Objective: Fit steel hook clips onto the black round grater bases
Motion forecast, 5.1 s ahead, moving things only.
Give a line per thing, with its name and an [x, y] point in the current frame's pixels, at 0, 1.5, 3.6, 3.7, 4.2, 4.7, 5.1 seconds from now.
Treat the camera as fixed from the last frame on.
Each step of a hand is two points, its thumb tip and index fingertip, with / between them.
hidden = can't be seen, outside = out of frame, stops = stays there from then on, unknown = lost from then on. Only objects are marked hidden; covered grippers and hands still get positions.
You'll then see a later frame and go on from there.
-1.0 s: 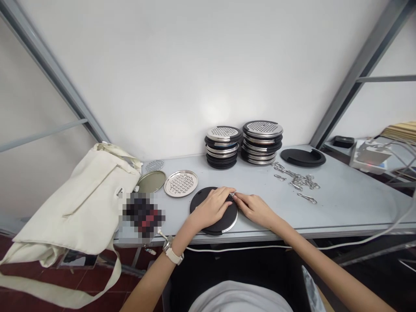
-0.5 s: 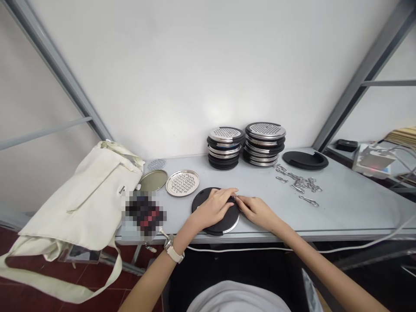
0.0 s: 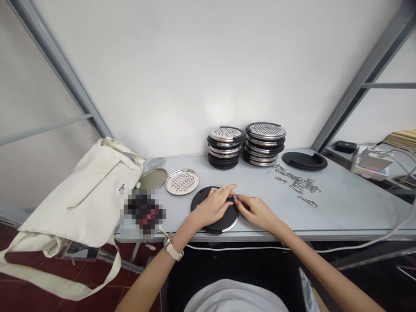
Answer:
left hand: [233, 203]/[240, 187] [232, 202]/[237, 189] outside [241, 227]/[246, 228] [232, 200]/[232, 199] [233, 200]/[236, 193] [234, 200]/[237, 194]

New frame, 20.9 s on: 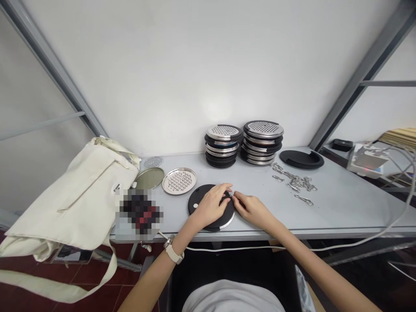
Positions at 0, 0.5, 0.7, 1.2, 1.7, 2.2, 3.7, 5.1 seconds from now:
right hand: [234, 198]/[234, 203] [234, 198]/[232, 202] [234, 199]/[235, 204] [234, 200]/[239, 206] [235, 199]/[238, 203] [234, 199]/[236, 202] [234, 201]/[237, 207] [239, 194]/[244, 203]

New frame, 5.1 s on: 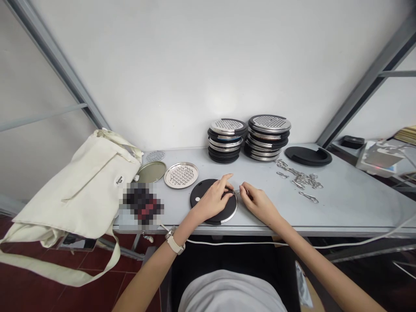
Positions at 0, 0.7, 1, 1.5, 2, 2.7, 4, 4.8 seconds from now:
left hand: [231, 194]/[236, 177] [231, 193]/[236, 187] [231, 192]/[235, 188] [231, 192]/[236, 188] [231, 193]/[237, 187] [224, 188]/[229, 183] [233, 193]/[237, 187] [233, 193]/[237, 188]
right hand: [241, 189]/[246, 198] [236, 192]/[234, 198] [236, 194]/[237, 202] [236, 196]/[239, 203] [236, 196]/[240, 203] [239, 192]/[244, 200] [237, 195]/[242, 203] [237, 194]/[241, 201]

